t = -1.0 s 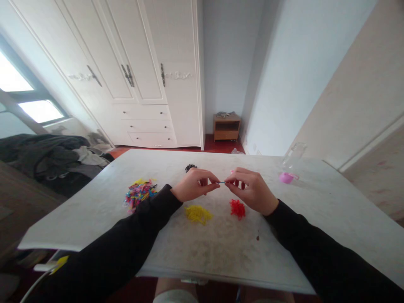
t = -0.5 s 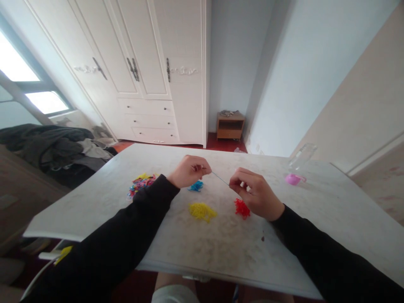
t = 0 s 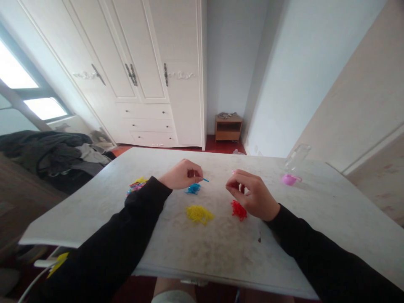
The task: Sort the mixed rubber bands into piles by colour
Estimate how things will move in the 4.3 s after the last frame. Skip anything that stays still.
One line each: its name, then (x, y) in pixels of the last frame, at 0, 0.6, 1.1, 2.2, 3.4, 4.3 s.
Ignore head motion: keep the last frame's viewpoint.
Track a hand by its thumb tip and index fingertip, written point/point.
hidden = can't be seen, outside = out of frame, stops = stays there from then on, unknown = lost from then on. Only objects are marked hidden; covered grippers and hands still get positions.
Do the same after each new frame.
left hand: (202, 180)/(201, 182) (194, 184)/(200, 186) (193, 162)/(192, 167) (152, 184)/(155, 183) (146, 174)/(148, 176) (143, 174)/(144, 179)
right hand: (229, 187)/(231, 194) (228, 192)/(229, 197) (231, 183)/(236, 191) (234, 181)/(236, 186) (155, 192)/(154, 193) (156, 186)/(154, 192)

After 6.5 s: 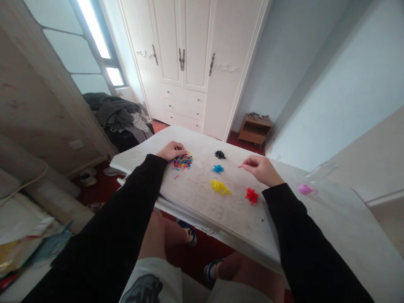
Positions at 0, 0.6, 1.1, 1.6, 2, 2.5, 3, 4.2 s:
pink rubber band: (176, 177) (176, 177) (176, 177) (177, 177) (240, 160) (257, 167) hidden hidden
red rubber band: (241, 167) (244, 187) stops
left hand: (187, 152)/(184, 155) (188, 153)/(185, 155) (186, 152)/(184, 155) (188, 153)/(185, 156) (188, 153)/(184, 156) (182, 153)/(184, 153) (183, 147)/(181, 146) (181, 148)/(181, 147)
right hand: (242, 165)/(242, 167) (248, 182)/(246, 183) (179, 195)/(177, 186) (175, 193)/(174, 185) (231, 167)/(226, 167) (261, 166)/(258, 167) stops

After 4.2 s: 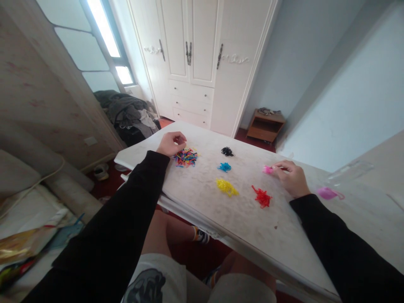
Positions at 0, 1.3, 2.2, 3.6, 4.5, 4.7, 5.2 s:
left hand: (185, 144)/(186, 143) (206, 159)/(211, 157) (193, 156)/(198, 146) (206, 161)/(203, 157) stops
right hand: (274, 166)/(272, 168) (272, 166)/(271, 169) (273, 167)/(271, 170) (211, 176)/(207, 164) (207, 179)/(206, 166) (205, 178)/(204, 165) (215, 170)/(212, 161)

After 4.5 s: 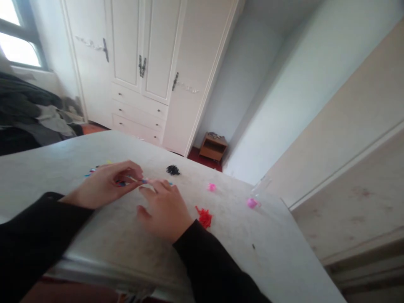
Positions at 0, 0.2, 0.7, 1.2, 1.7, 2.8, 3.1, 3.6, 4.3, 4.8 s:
blue rubber band: (144, 182) (144, 180) (154, 181) (168, 190) hidden hidden hidden hidden hidden hidden
red rubber band: hidden hidden (144, 183) (141, 182) (147, 187) (205, 212) (206, 213) hidden hidden hidden
left hand: (143, 182)/(140, 177) (142, 181)/(140, 177) (143, 182)/(140, 178) (142, 183)/(140, 176) (143, 187)/(140, 176) (144, 187)/(141, 185) (143, 189)/(141, 185) (150, 192)/(145, 188) (165, 198)/(168, 199) (122, 186)/(126, 187)
right hand: (139, 206)/(140, 189) (136, 206)/(137, 188) (152, 193)/(150, 182) (167, 193)/(165, 191) (148, 207)/(139, 193) (207, 209)/(207, 214) (210, 209)/(209, 211) (194, 200)/(192, 204) (193, 202)/(190, 206) (192, 204)/(190, 210)

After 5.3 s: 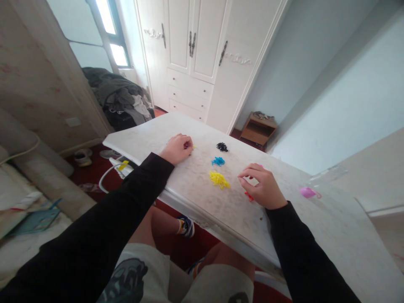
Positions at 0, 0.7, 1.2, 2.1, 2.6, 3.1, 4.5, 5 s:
red rubber band: hidden (194, 147) (204, 149) (243, 158) (242, 158) (244, 165) (245, 183) hidden
black rubber band: hidden hidden hidden (244, 155) (243, 155) (227, 151) stops
left hand: (189, 149)/(190, 150) (191, 150)/(193, 147) (205, 149)/(205, 148) (247, 156)/(242, 157) (247, 156)/(243, 156) (225, 151)/(225, 153) (223, 155)/(222, 158) (223, 155)/(222, 158)
right hand: (241, 177)/(239, 182) (241, 179)/(238, 183) (240, 178)/(237, 182) (245, 171)/(241, 162) (242, 174)/(236, 161) (248, 170)/(243, 170) (253, 180)/(246, 183) (251, 179)/(246, 182)

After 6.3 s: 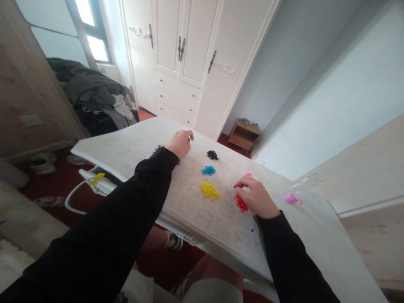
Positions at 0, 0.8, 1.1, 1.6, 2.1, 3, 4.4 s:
yellow rubber band: hidden (214, 157) (218, 161) (217, 170) hidden hidden hidden
red rubber band: hidden (212, 154) (216, 160) (215, 171) (215, 177) (238, 177) hidden
black rubber band: hidden hidden (215, 153) (216, 156) (211, 162) (211, 170) hidden
left hand: (185, 144)/(192, 142) (214, 155)/(210, 147) (215, 163)/(215, 152) (218, 171)/(220, 161) (219, 182)/(223, 169) (216, 185)/(220, 175) (205, 154)/(205, 156)
right hand: (238, 188)/(235, 190) (237, 189)/(233, 191) (234, 188)/(230, 190) (227, 196)/(220, 184) (221, 202)/(213, 180) (247, 179)/(241, 180) (248, 180)/(253, 191)

